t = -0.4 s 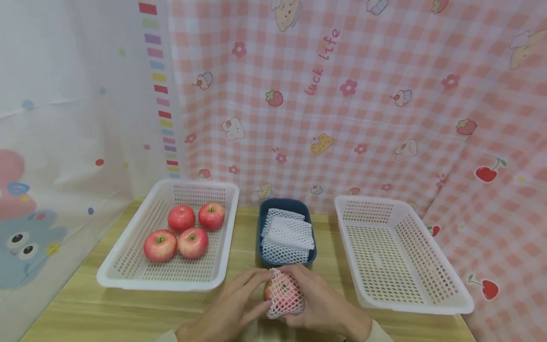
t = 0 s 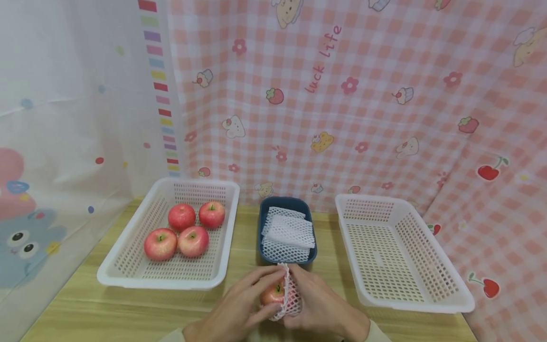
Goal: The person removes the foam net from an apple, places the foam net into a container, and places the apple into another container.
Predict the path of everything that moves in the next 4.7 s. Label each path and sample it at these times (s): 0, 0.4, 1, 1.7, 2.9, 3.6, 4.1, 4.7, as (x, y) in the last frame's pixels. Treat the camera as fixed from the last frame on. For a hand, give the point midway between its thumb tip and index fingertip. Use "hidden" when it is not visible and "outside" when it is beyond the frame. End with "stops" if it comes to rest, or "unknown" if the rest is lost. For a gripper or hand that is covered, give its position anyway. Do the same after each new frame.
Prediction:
red apple: (278, 294) (274, 295) (269, 289) stops
white foam net: (288, 294) (288, 295) (287, 288) (294, 279) (293, 227) (294, 202) (290, 204) (285, 220)
left hand: (282, 281) (285, 289) (280, 279) (274, 273) (278, 282) (277, 285) stops
right hand: (279, 287) (273, 284) (283, 273) (288, 265) (309, 220) (301, 195) (296, 196) (285, 213)

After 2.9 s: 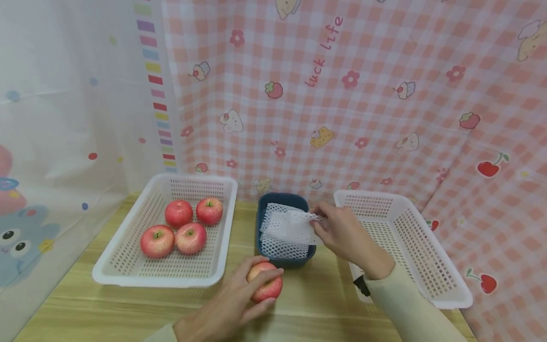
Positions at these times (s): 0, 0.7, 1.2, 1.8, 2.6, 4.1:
red apple: (265, 282) (264, 283) (265, 286) (265, 285) (265, 287) (237, 255)
white foam net: (292, 224) (292, 199) (289, 201) (284, 217) (281, 223) (287, 220)
left hand: (277, 280) (276, 283) (277, 285) (278, 286) (277, 285) (250, 246)
right hand: (308, 218) (300, 191) (295, 192) (283, 209) (278, 221) (303, 228)

